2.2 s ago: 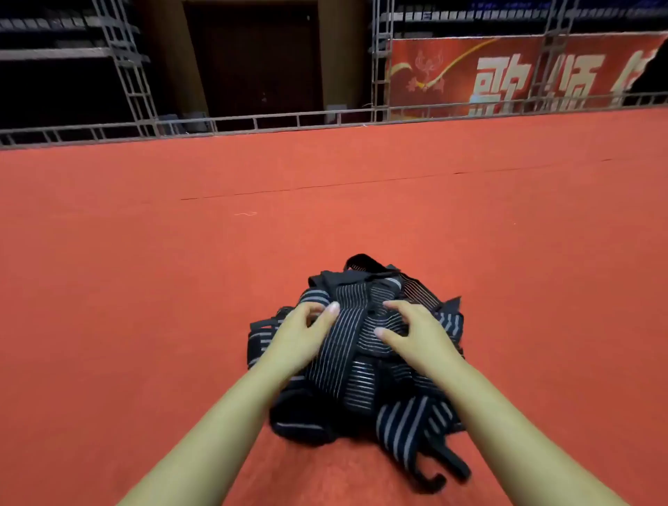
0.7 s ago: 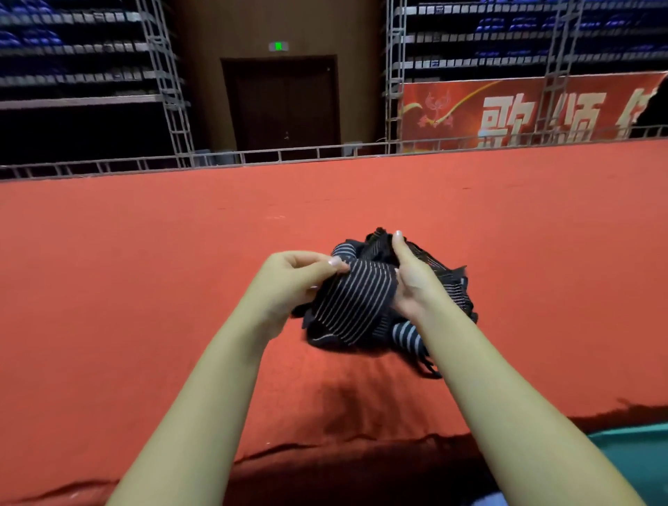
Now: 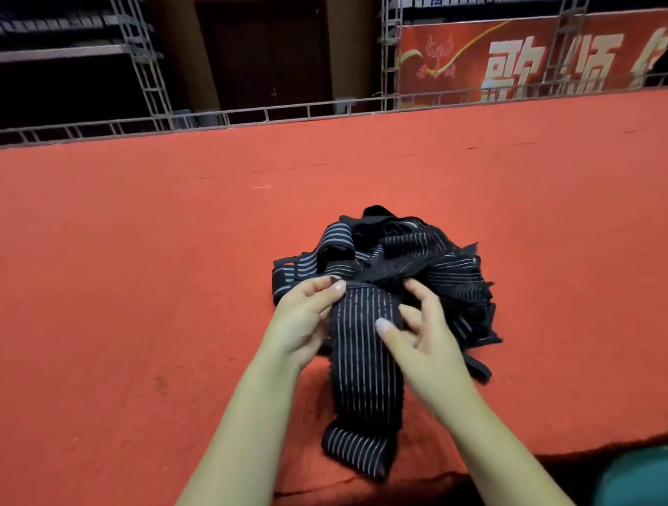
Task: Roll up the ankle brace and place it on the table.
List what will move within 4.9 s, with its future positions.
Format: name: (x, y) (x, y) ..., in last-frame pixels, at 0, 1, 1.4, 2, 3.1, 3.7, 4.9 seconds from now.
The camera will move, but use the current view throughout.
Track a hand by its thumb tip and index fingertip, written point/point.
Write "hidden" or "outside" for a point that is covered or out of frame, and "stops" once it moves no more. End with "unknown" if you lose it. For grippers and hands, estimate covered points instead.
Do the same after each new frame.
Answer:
black striped ankle brace: (365, 355) (337, 351) (330, 351) (310, 324) (325, 371) (271, 333) (245, 325)
left hand: (345, 288)/(349, 286) (301, 295)/(294, 278) (296, 301)/(292, 284) (264, 264)/(270, 252) (280, 315)/(289, 297) (208, 282)/(210, 263) (145, 283)/(161, 270)
right hand: (376, 321)/(397, 276) (415, 276)/(418, 261) (339, 288)/(325, 259) (358, 121)/(357, 135) (340, 289)/(324, 258) (388, 256)/(373, 235) (372, 269)/(360, 266)

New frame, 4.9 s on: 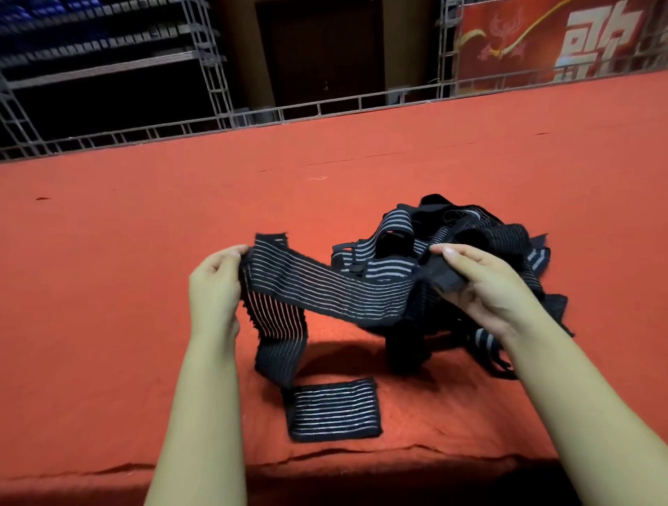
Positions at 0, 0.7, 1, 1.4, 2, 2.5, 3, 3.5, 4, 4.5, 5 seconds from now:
black striped ankle brace: (318, 297) (365, 333) (372, 333) (389, 330) (397, 334) (401, 330) (406, 330) (409, 330) (396, 324) (385, 266) (394, 306)
left hand: (234, 256)/(247, 246) (349, 282)/(342, 272) (346, 285)/(344, 278) (342, 261)/(309, 235) (371, 276)/(366, 246) (370, 280)/(373, 253) (376, 285)/(391, 249) (384, 303)/(403, 252) (377, 270)/(386, 260) (367, 190)/(383, 180) (356, 211)/(372, 243)
right hand: (440, 251)/(428, 247) (373, 285)/(375, 288) (386, 283)/(382, 284) (413, 277)/(409, 283) (417, 273)/(423, 272) (420, 270)/(434, 264) (429, 269)/(440, 262) (421, 266)/(436, 261) (418, 260)/(408, 253) (403, 189)/(401, 171) (403, 244)/(395, 230)

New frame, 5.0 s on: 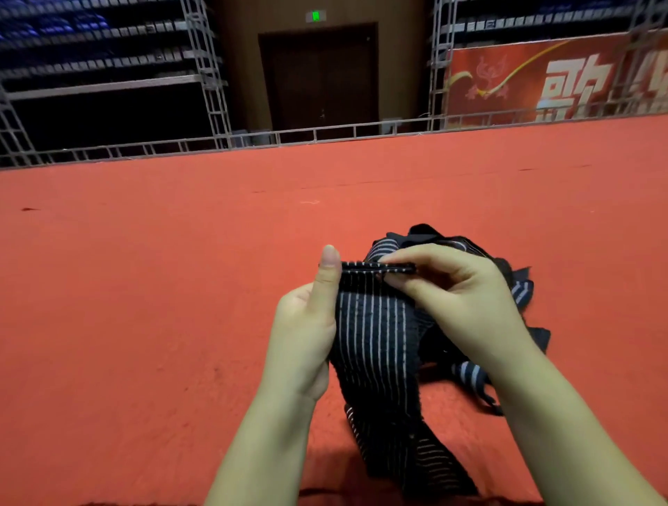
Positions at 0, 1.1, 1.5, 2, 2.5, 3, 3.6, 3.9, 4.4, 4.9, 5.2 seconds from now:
black striped ankle brace: (376, 344) (390, 342) (374, 332) (364, 337) (380, 326) (382, 324) (378, 343) (387, 346) (395, 335) (375, 353) (382, 344)
left hand: (340, 250)/(357, 278) (382, 297)/(383, 294) (359, 281)/(369, 297) (334, 282)/(353, 295) (360, 291)/(371, 294) (365, 284)/(383, 301) (365, 298)/(382, 303) (363, 307)/(382, 298) (375, 306)/(395, 317) (356, 299)/(387, 322) (358, 312)/(381, 302)
right hand: (386, 281)/(378, 268) (396, 287)/(389, 272) (386, 282)/(378, 266) (390, 292)/(364, 283) (388, 294)/(389, 288) (401, 289)/(396, 263) (394, 290)/(374, 291) (400, 306)/(388, 301) (409, 290)/(403, 281) (389, 323)/(376, 294) (399, 310)/(378, 286)

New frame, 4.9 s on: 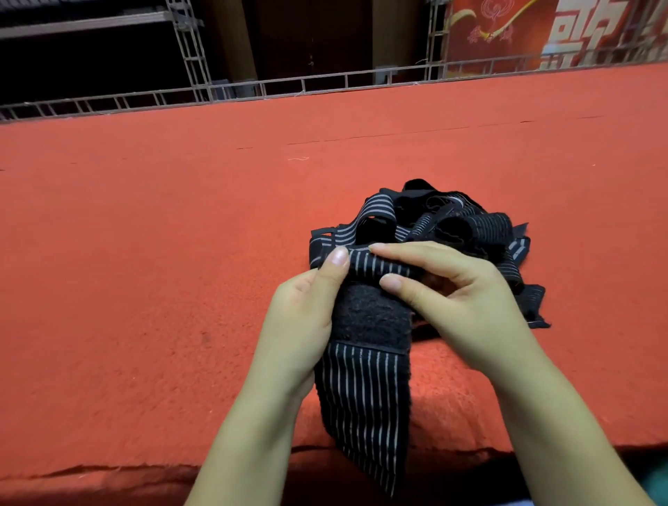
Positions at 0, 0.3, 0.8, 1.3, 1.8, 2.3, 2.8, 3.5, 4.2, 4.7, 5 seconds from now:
black striped ankle brace: (367, 313) (376, 304) (394, 279) (389, 281) (371, 302) (374, 308) (401, 278) (374, 300) (386, 309) (400, 285) (391, 286)
left hand: (346, 254)/(381, 279) (349, 269)/(374, 258) (391, 274)/(388, 262) (378, 265)/(385, 277) (352, 251)/(373, 290) (352, 268)/(370, 280) (378, 271)/(393, 278) (360, 242)/(376, 288) (362, 281)/(379, 271) (385, 293)/(389, 297) (385, 292)/(386, 295)
right hand: (383, 281)/(370, 248) (395, 265)/(372, 240) (410, 251)/(406, 242) (410, 254)/(407, 231) (379, 293)/(377, 261) (395, 255)/(371, 263) (433, 254)/(422, 234) (383, 292)/(381, 255) (404, 275)/(383, 273) (436, 255)/(418, 243) (412, 268)/(407, 249)

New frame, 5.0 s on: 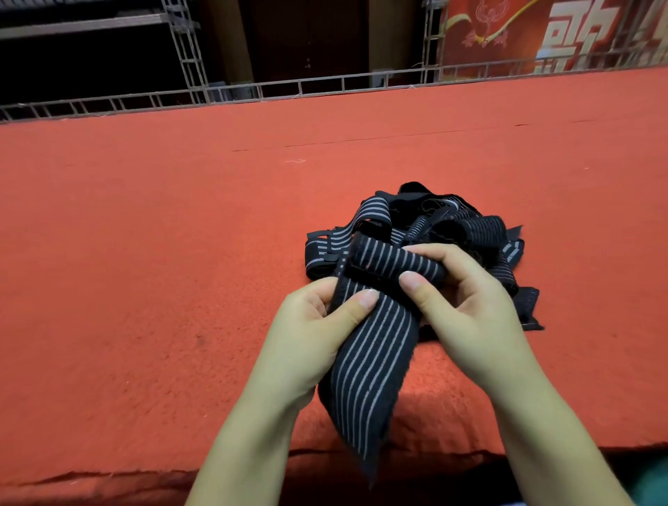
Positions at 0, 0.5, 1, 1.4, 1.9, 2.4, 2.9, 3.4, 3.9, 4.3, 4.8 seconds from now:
black striped ankle brace: (384, 292) (377, 309) (384, 312) (415, 270) (403, 294) (396, 299) (397, 300) (415, 309) (630, 315) outside outside
left hand: (377, 298)/(379, 301) (373, 264)/(375, 302) (364, 289)/(379, 279) (376, 292)/(398, 298) (381, 297)/(383, 300) (371, 281)/(385, 290) (369, 280)/(392, 286) (388, 309)/(402, 276) (535, 315)/(548, 289) (590, 326)/(599, 310) (517, 301)/(540, 298)
right hand: (404, 275)/(399, 255) (376, 314)/(382, 275) (398, 287)/(384, 285) (440, 242)/(428, 243) (410, 296)/(408, 256) (439, 287)/(404, 246) (402, 302)/(409, 268) (435, 312)/(426, 292) (625, 344)/(644, 313) outside (599, 300)/(621, 277)

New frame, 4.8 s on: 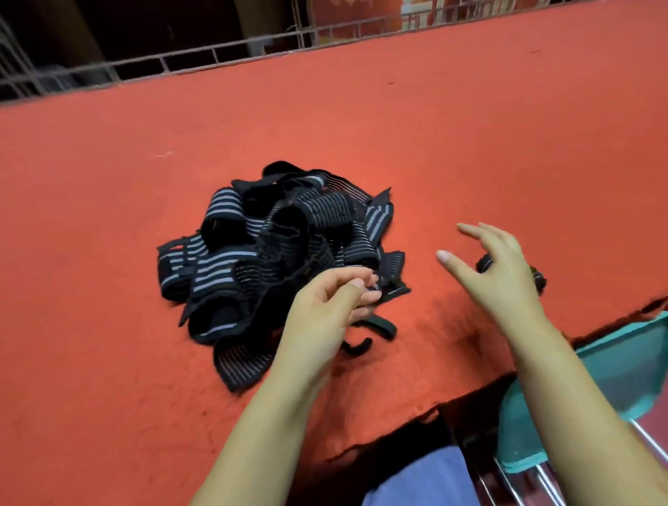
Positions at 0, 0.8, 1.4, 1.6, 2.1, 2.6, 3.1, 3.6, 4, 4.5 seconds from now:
black striped ankle brace: (243, 362) (255, 309) (233, 384) (239, 331) (220, 338) (198, 340) (188, 389) (243, 335) (275, 305) (272, 290)
left hand: (356, 281)/(373, 274) (254, 298)/(252, 300) (185, 300)/(213, 288) (214, 334)/(211, 318) (192, 338)/(178, 299) (166, 326)/(131, 290) (162, 324)/(166, 303) (225, 278)/(223, 265) (277, 246)/(273, 248) (248, 229)/(245, 234)
right hand: (438, 256)/(454, 228) (311, 215)/(309, 213) (212, 345)/(187, 312) (250, 347)/(229, 325) (263, 297)/(264, 286) (224, 290)/(230, 297) (202, 299)/(170, 316) (329, 237)/(326, 220) (331, 176)/(327, 169) (337, 178)/(333, 177)

